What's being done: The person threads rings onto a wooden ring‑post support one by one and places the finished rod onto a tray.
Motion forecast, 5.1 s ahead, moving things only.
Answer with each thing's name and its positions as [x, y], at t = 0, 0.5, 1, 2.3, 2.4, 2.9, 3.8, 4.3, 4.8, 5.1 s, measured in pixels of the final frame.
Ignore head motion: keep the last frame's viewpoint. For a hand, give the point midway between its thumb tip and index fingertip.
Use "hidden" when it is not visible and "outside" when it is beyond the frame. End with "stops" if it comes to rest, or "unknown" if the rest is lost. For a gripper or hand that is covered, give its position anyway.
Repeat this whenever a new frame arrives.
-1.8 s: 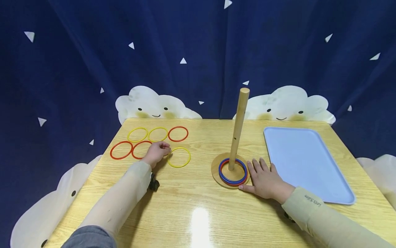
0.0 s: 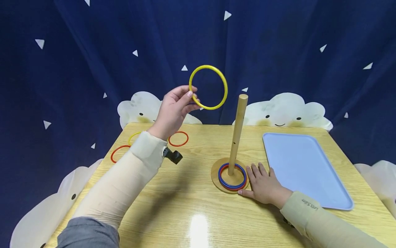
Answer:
yellow plastic ring: [208, 87] [238, 94] [231, 151] [231, 171] [231, 172] [232, 173] stops
left hand: [197, 93] [222, 95] [223, 145] [223, 164] [223, 164] [224, 164] [218, 163] [198, 154] [175, 145] [157, 142]

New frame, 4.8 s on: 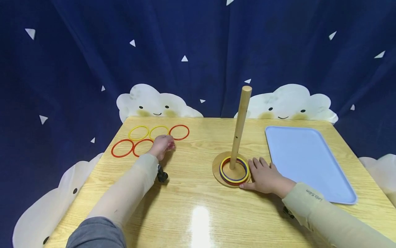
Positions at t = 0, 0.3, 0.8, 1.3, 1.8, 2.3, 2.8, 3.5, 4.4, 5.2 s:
red plastic ring: [144, 148] [144, 148] [144, 148] [147, 146] [149, 153] [150, 153] [158, 140] [195, 108] [239, 93] [236, 131]
left hand: [175, 139] [157, 137] [140, 142] [141, 146] [141, 153] [144, 152] [154, 139] [183, 108] [220, 91] [224, 127]

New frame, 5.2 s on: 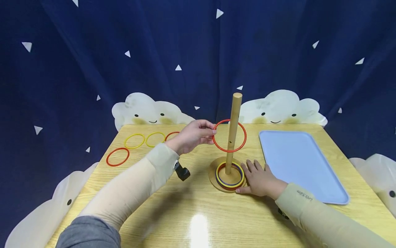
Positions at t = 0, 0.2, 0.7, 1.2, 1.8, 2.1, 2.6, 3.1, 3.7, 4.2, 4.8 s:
red plastic ring: [230, 136] [228, 145] [229, 166] [229, 171] stops
left hand: [217, 132] [217, 141] [220, 159] [220, 164] [221, 164] [221, 165] [220, 165] [195, 156] [132, 139] [112, 145] [109, 158]

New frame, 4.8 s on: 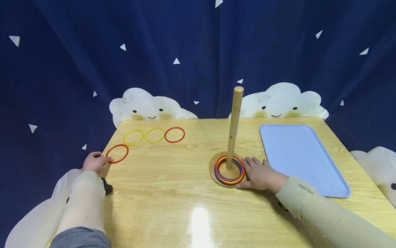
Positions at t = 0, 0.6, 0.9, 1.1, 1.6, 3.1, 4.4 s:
red plastic ring: [117, 154] [116, 160] [114, 157] [117, 149] [138, 110] [230, 97] [230, 164]
left hand: [107, 155] [106, 161] [107, 162] [110, 149] [135, 111] [216, 93] [224, 156]

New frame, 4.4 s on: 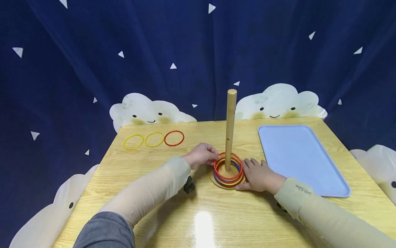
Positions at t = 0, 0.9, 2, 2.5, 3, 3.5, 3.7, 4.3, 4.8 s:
red plastic ring: [174, 138] [174, 138] [174, 138] [174, 138] [174, 138] [175, 138] [177, 146] [178, 150] [176, 152]
left hand: [222, 158] [223, 158] [198, 153] [170, 145] [166, 142] [169, 145] [170, 149] stops

